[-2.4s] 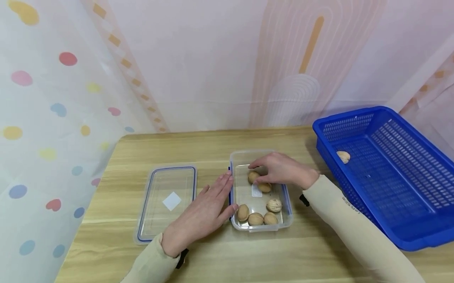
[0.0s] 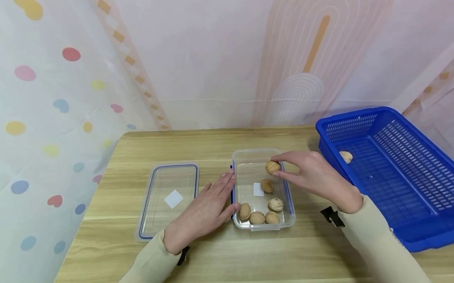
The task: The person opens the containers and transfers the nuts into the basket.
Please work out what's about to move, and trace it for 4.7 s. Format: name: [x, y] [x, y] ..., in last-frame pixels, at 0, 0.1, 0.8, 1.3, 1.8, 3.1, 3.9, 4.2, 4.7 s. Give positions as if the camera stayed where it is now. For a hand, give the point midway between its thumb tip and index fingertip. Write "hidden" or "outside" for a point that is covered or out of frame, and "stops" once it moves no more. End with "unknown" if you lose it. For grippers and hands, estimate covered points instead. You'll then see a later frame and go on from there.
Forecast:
brown walnut: [273, 167] [275, 168] [306, 163] [341, 156] [358, 149] [363, 149] [359, 157] stops
right hand: [262, 167] [264, 167] [295, 162] [326, 153] [347, 148] [350, 147] [347, 153] [346, 154] [352, 155]

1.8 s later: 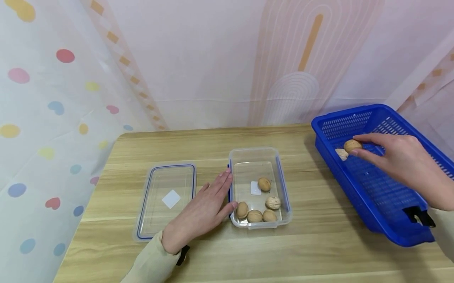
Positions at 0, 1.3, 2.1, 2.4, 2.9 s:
brown walnut: [353, 146] [358, 146] [355, 154] stops
right hand: [342, 146] [345, 145] [343, 151] [342, 152] [348, 153]

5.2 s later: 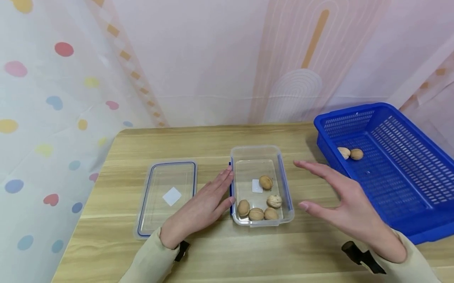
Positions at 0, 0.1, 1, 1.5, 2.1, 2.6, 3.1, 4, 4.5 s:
light brown walnut: [243, 208] [243, 208] [243, 208] [243, 208] [243, 208] [243, 208] [245, 206] [255, 198] [263, 194]
right hand: [287, 183] [280, 185] [241, 191] [232, 199] [231, 204] [230, 206] [232, 203] [242, 195] [252, 191]

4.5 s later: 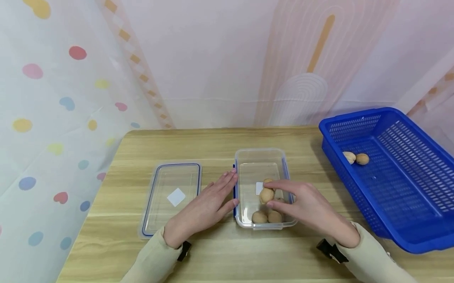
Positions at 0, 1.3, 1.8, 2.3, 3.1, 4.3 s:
light brown walnut: [267, 196] [313, 192] [347, 190] [382, 178] [404, 162] [390, 147]
right hand: [255, 193] [301, 190] [333, 188] [367, 172] [390, 155] [378, 143]

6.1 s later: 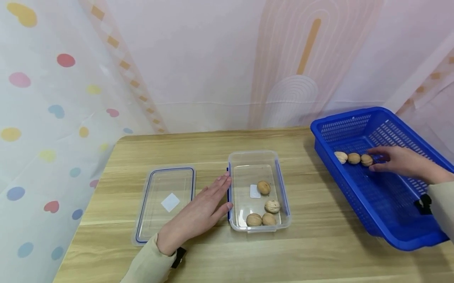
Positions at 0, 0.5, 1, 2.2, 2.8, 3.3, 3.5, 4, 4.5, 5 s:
right hand: [357, 159] [367, 151] [372, 149] [330, 171] [304, 176] [287, 179] [281, 180] [262, 180] [250, 181] [250, 183]

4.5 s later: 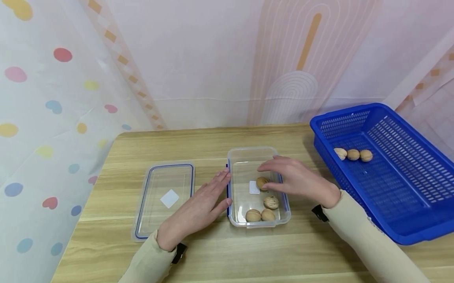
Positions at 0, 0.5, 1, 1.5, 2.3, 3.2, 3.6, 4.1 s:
golden brown walnut: [262, 183] [262, 183] [263, 183] [262, 183] [261, 180] [260, 179] [263, 178] [271, 178]
right hand: [250, 179] [250, 181] [250, 183] [251, 184] [250, 180] [249, 180] [252, 179] [260, 178]

